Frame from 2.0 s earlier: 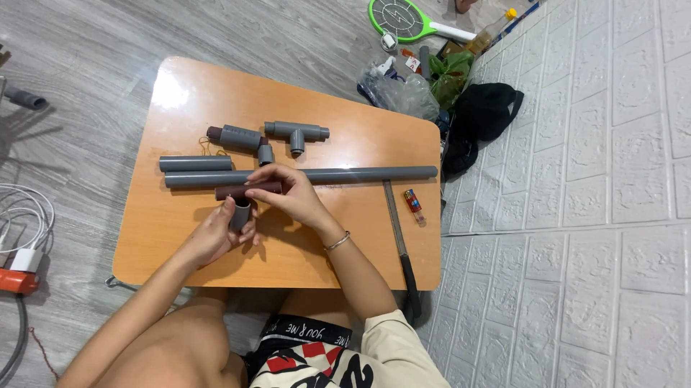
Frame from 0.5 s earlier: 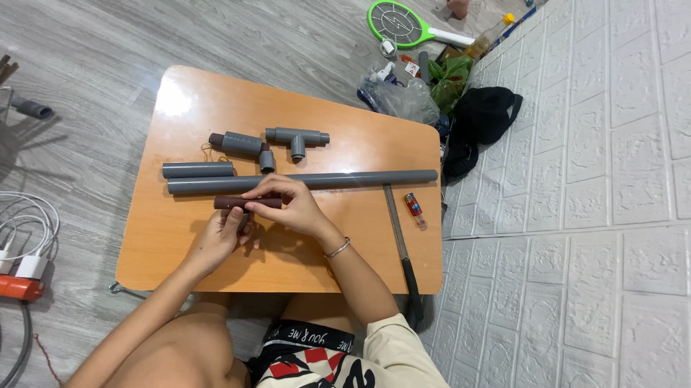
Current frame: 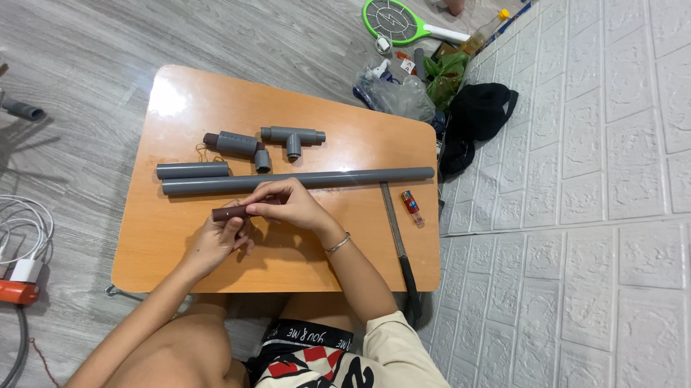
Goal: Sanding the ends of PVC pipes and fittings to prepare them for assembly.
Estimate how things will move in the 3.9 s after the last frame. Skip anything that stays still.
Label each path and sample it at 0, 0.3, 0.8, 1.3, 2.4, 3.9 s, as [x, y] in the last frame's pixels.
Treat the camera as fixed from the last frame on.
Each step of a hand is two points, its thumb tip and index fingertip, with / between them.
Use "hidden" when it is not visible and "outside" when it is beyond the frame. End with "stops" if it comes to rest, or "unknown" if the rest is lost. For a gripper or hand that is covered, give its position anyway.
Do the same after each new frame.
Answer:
short grey PVC pipe piece: [240, 226] [239, 226] [239, 227] [233, 219] [230, 209] [235, 215]
left hand: [247, 214]/[256, 215] [242, 211]/[259, 206] [245, 212]/[256, 209] [259, 254]/[248, 228] [255, 216]/[247, 202] [259, 227]/[258, 225]
right hand: [249, 209]/[242, 200] [246, 209]/[241, 197] [245, 210]/[239, 198] [245, 224]/[238, 212] [246, 216]/[238, 202] [245, 224]/[236, 209]

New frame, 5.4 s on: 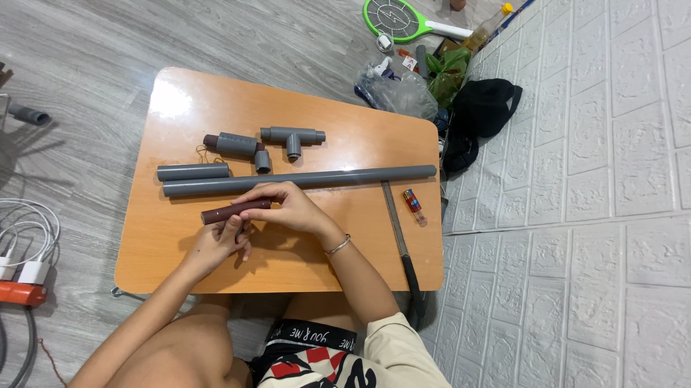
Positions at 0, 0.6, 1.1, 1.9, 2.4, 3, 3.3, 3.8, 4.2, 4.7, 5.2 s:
rolled maroon sandpaper: [235, 211] [241, 201] [246, 216] [234, 233] [233, 235] [234, 230] [232, 231] [240, 192] [270, 170] [252, 195] [244, 210]
short grey PVC pipe piece: [238, 228] [238, 225] [235, 227] [232, 218] [232, 217] [231, 216] [231, 218] [235, 221] [234, 216] [241, 212] [230, 227]
left hand: [246, 210]/[251, 239] [242, 208]/[251, 231] [252, 225]/[250, 221] [265, 251]/[249, 231] [259, 246]/[249, 223] [259, 240]/[250, 232] [255, 242]/[251, 238] [261, 230]/[248, 226] [234, 205]/[246, 202] [243, 212]/[248, 198] [247, 216]/[252, 211]
right hand: [242, 217]/[232, 199] [246, 207]/[238, 190] [252, 217]/[241, 207] [240, 233]/[226, 223] [240, 236]/[224, 224] [240, 231]/[224, 220] [238, 235]/[223, 223] [252, 191]/[241, 185] [284, 163]/[255, 174] [260, 178]/[250, 180] [242, 198]/[246, 199]

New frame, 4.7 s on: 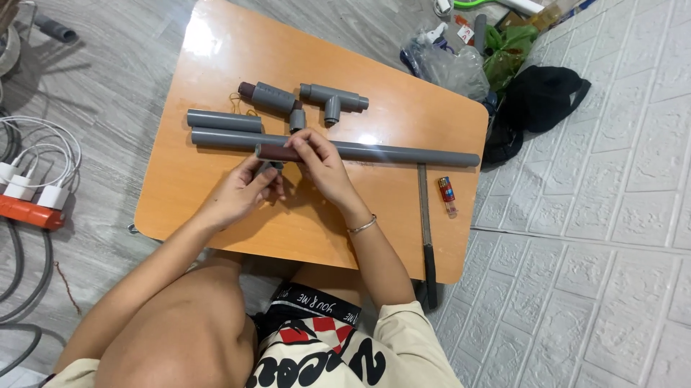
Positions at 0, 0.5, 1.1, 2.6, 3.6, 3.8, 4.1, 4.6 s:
rolled maroon sandpaper: [286, 154] [275, 168] [265, 162] [294, 149] [295, 145] [278, 174] [272, 181] [269, 177]
short grey PVC pipe piece: [270, 169] [257, 184] [250, 176] [276, 159] [276, 155] [264, 188] [256, 192] [254, 190]
left hand: [272, 170]/[279, 156] [276, 175]/[282, 170] [266, 166]/[269, 175] [297, 147]/[283, 165] [302, 149]/[296, 163] [273, 159]/[269, 183] [269, 168]/[276, 188] [265, 168]/[270, 184]
right hand: [297, 137]/[285, 137] [275, 155]/[278, 157] [270, 152]/[274, 159] [299, 138]/[299, 148] [309, 140]/[306, 150] [342, 301]/[384, 271] [335, 332]/[374, 306] [278, 217]/[285, 198]

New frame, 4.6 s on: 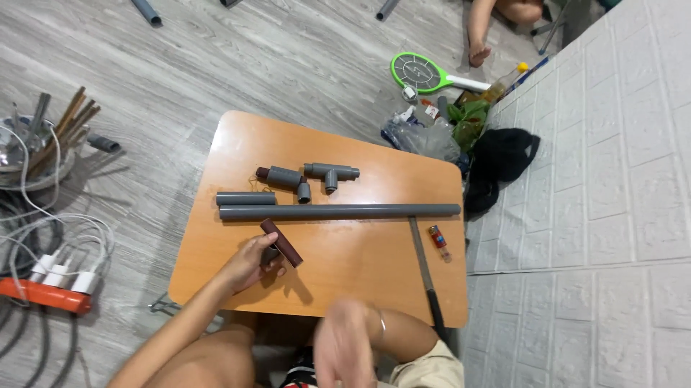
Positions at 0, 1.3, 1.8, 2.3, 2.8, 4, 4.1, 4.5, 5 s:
rolled maroon sandpaper: [282, 242] [275, 227] [270, 222] [280, 220] [293, 214] [281, 225] [274, 229] [282, 233] [290, 234]
short grey PVC pipe piece: [269, 255] [267, 245] [261, 241] [267, 239] [269, 239] [269, 235] [268, 234] [264, 232] [270, 238]
left hand: [278, 235]/[283, 249] [264, 219]/[278, 239] [258, 217]/[275, 236] [261, 217]/[277, 237] [264, 218]/[279, 235] [283, 246]/[284, 235] [283, 249]/[284, 235] [274, 244]/[278, 226] [279, 246]/[283, 232]
right hand: [293, 274]/[299, 255] outside/[439, 381] [275, 254]/[275, 229] [284, 223]/[280, 213] [306, 204]/[297, 207] [282, 227]/[278, 221] [271, 238]/[266, 230] [279, 241]/[275, 232] [292, 239]/[290, 232]

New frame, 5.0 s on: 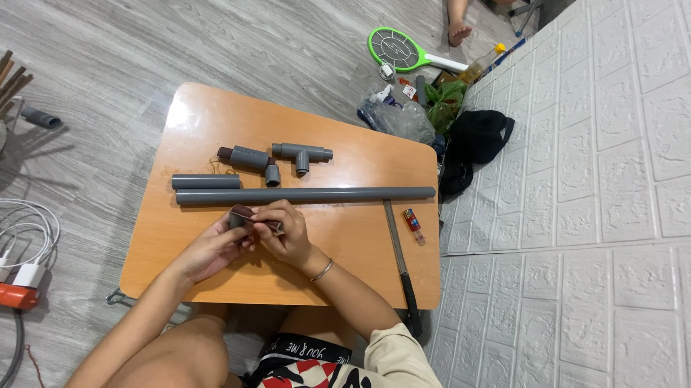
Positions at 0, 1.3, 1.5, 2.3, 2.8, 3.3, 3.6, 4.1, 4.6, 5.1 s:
rolled maroon sandpaper: [257, 219] [262, 212] [262, 211] [262, 211] [262, 211] [262, 211] [262, 211] [275, 196] [243, 198] [240, 205]
left hand: [247, 232]/[251, 217] [240, 216]/[249, 219] [242, 217]/[250, 216] [239, 215]/[247, 216] [239, 216]/[246, 216] [239, 215]/[247, 216] [238, 215]/[246, 216] [234, 216]/[243, 217] stops
right hand: [258, 224]/[256, 217] [251, 206]/[249, 204] [251, 206]/[249, 206] [248, 209]/[245, 206] [249, 208]/[246, 206] [248, 209]/[245, 206] [248, 209]/[245, 206] [288, 181]/[281, 187] [248, 210]/[243, 192] [250, 209]/[242, 196]

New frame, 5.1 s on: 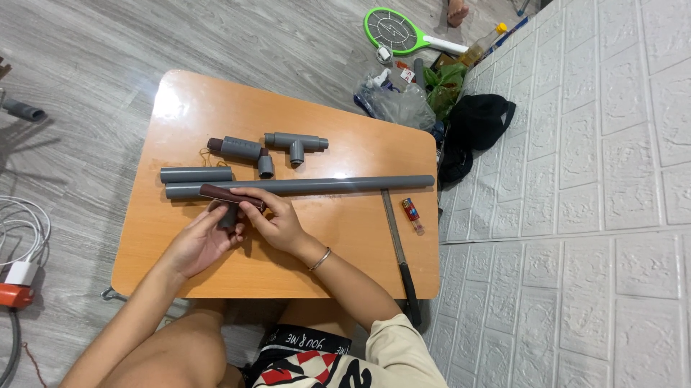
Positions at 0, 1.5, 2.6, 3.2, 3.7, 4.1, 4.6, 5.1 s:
rolled maroon sandpaper: [231, 197] [230, 206] [258, 218] [254, 200] [253, 202] [254, 199] [242, 209] [265, 180]
short grey PVC pipe piece: [227, 217] [219, 224] [232, 229] [234, 226] [234, 226] [238, 223] [232, 230] [223, 213]
left hand: [224, 206]/[233, 201] [220, 204]/[231, 214] [251, 233]/[256, 223] [238, 219]/[242, 212] [238, 215]/[244, 213] [238, 218]/[245, 213] [234, 215]/[244, 213] [227, 220]/[230, 199]
right hand: [242, 202]/[234, 188] [232, 221]/[226, 202] [240, 213]/[244, 217] [261, 188]/[250, 187] [259, 185]/[253, 193] [258, 185]/[252, 186] [245, 195]/[237, 196] [296, 175]/[278, 168]

